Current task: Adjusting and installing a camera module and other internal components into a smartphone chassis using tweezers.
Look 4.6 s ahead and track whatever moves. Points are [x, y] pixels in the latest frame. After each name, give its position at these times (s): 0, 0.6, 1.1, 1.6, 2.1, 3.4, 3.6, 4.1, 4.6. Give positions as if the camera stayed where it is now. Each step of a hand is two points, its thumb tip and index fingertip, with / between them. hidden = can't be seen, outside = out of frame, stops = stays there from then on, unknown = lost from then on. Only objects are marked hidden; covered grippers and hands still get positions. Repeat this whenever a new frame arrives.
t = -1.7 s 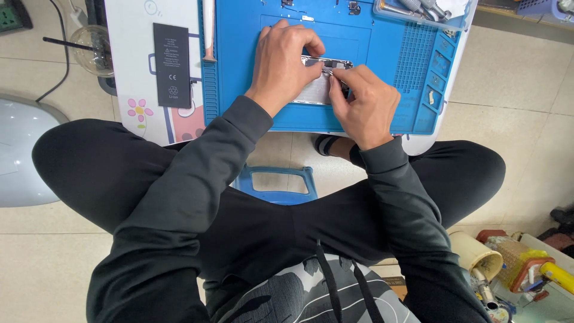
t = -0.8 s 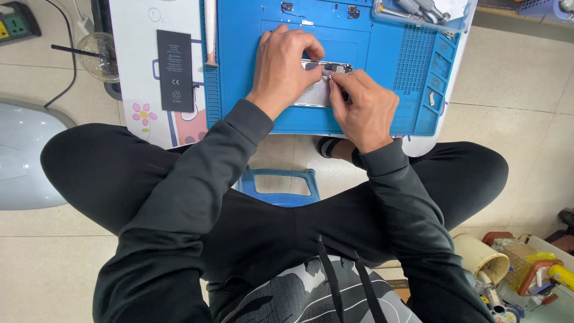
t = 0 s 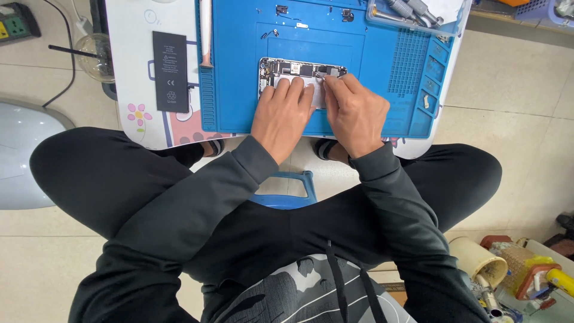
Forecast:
metal tweezers: hidden hidden [337, 94] [337, 93] [340, 96] [358, 82] [380, 72] [424, 51] [408, 85]
left hand: [315, 102]/[311, 88] [320, 107]/[317, 80] [319, 108]/[317, 79] [319, 108]/[317, 80] [320, 107]/[317, 78] stops
right hand: [330, 81]/[327, 81] [328, 80]/[324, 80] [328, 80]/[324, 81] [328, 81]/[325, 80] [330, 79]/[324, 81] [342, 72]/[340, 67] [367, 61]/[377, 43] [441, 60]/[435, 37] [386, 78]/[390, 71]

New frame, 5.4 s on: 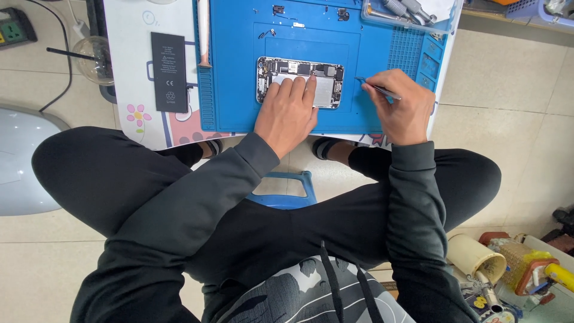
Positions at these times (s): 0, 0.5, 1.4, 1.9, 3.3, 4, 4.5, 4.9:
metal tweezers: [380, 90] [366, 64] [341, 59] [343, 57] [395, 72] [395, 88] stops
silver precision screwdriver: [415, 9] [415, 9] [415, 9] [415, 9] [415, 9] [419, 8] outside [372, 43]
left hand: [316, 107]/[314, 78] [317, 107]/[312, 78] [316, 107]/[302, 65] [315, 108]/[301, 67] [310, 110]/[306, 66] [306, 103]/[312, 72] stops
right hand: [366, 81]/[364, 84] [346, 63]/[346, 67] [329, 64]/[328, 65] [331, 62]/[331, 64] [391, 69]/[385, 63] [426, 21]/[426, 16] outside [364, 45]/[367, 40]

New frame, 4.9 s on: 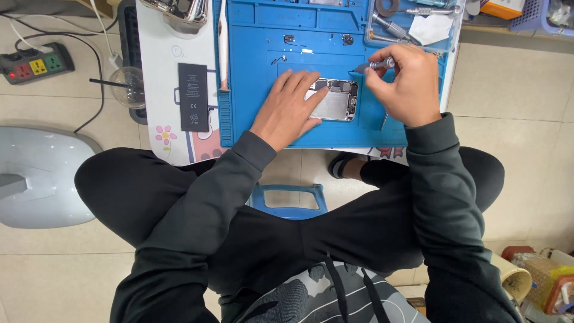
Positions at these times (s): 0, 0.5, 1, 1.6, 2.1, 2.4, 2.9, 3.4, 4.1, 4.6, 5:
silver precision screwdriver: [375, 66] [363, 59] [353, 67] [354, 66] [353, 66] [352, 66] [350, 67] [346, 72] [329, 75] stops
right hand: [368, 67]/[370, 63] [346, 64]/[345, 67] [338, 72]/[340, 72] [338, 70]/[339, 72] [338, 70]/[339, 72] [338, 71]/[340, 71] [336, 72]/[338, 72] [329, 74]/[336, 72] [341, 58]/[330, 58] [336, 61]/[332, 58] [336, 61]/[337, 60]

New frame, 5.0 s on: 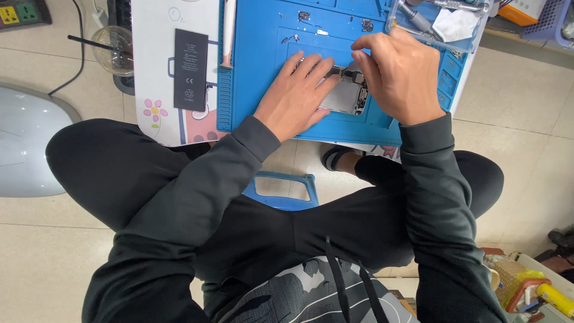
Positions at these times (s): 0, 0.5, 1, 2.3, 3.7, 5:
silver precision screwdriver: [353, 65] [352, 65] hidden [353, 66] [443, 12] [445, 25]
left hand: [330, 110]/[333, 76] [330, 112]/[334, 77] [330, 111]/[333, 76] [329, 109]/[336, 83] [328, 111]/[343, 76] [291, 112]/[285, 82]
right hand: [358, 48]/[359, 48] [363, 47]/[358, 45] [356, 47]/[357, 36] [364, 45]/[356, 42] [460, 18]/[456, 6] [351, 80]/[358, 73]

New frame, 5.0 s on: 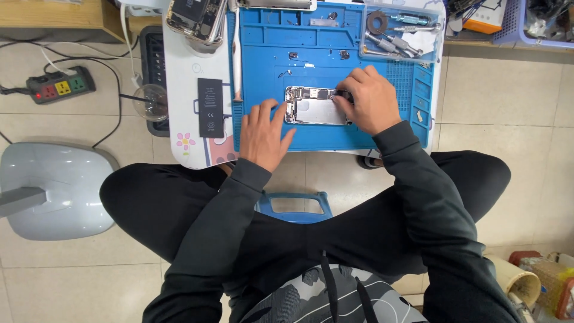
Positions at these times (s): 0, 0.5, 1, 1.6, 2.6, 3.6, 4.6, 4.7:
open smartphone chassis: [319, 105] [322, 105] [332, 117] [330, 113] stops
metal tweezers: hidden hidden [395, 98] [395, 98] [395, 98] [386, 108] [398, 55] [393, 44]
left hand: [293, 129]/[284, 106] [294, 132]/[289, 110] [305, 131]/[300, 110] [324, 108]/[325, 91] [331, 112]/[326, 93] [333, 111]/[327, 93] stops
right hand: [337, 97]/[341, 90] [341, 100]/[346, 91] [352, 115]/[355, 108] [335, 131]/[340, 124] [341, 115]/[350, 131] [391, 88]/[398, 92] [389, 50]/[395, 38] [388, 38]/[390, 32]

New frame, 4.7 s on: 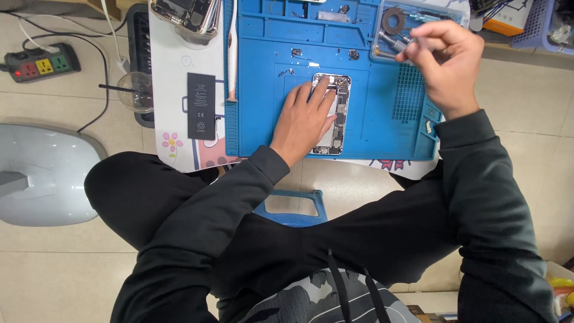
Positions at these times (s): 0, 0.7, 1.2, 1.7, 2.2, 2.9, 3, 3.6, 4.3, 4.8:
metal tweezers: [412, 50] [380, 40] [374, 41] [378, 41] [374, 62] stops
left hand: [335, 116]/[331, 90] [335, 115]/[332, 91] [335, 115]/[333, 88] [336, 115]/[334, 85] stops
right hand: [406, 42]/[409, 34] [359, 43]/[359, 38] [356, 42]/[357, 40] [359, 43]/[359, 42] [354, 68]/[355, 62] stops

